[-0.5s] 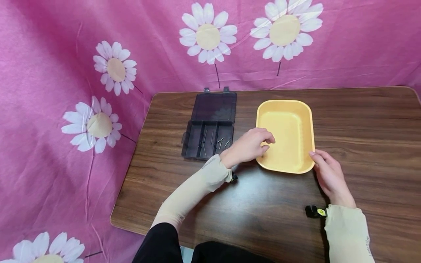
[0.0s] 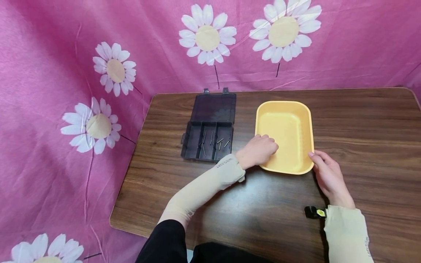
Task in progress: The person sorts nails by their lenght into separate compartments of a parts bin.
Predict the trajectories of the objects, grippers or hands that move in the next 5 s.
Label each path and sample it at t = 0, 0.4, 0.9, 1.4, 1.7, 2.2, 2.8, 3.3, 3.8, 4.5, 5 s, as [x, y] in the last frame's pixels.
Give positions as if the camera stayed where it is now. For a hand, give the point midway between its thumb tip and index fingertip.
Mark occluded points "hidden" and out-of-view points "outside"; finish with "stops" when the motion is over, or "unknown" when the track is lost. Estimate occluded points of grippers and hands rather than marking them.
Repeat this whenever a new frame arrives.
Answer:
short metal nail: hidden hidden hidden hidden hidden hidden hidden hidden hidden [289, 155] [272, 148]
left hand: [276, 153] [275, 153] [276, 152] [276, 152] [275, 152] [276, 154] [279, 157] [285, 160] [290, 158] [296, 159] [280, 152]

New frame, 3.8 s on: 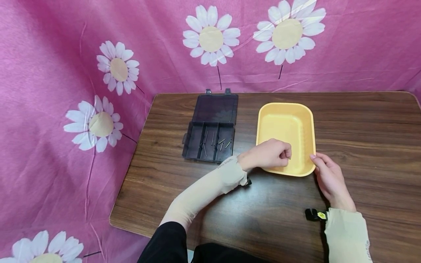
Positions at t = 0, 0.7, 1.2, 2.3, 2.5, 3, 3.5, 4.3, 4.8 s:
short metal nail: hidden [291, 157] [275, 150] [221, 143] [220, 141] [220, 136] [226, 136] [228, 136] [229, 134]
left hand: [292, 160] [298, 161] [282, 153] [226, 139] [223, 137] [225, 131] [231, 130] stops

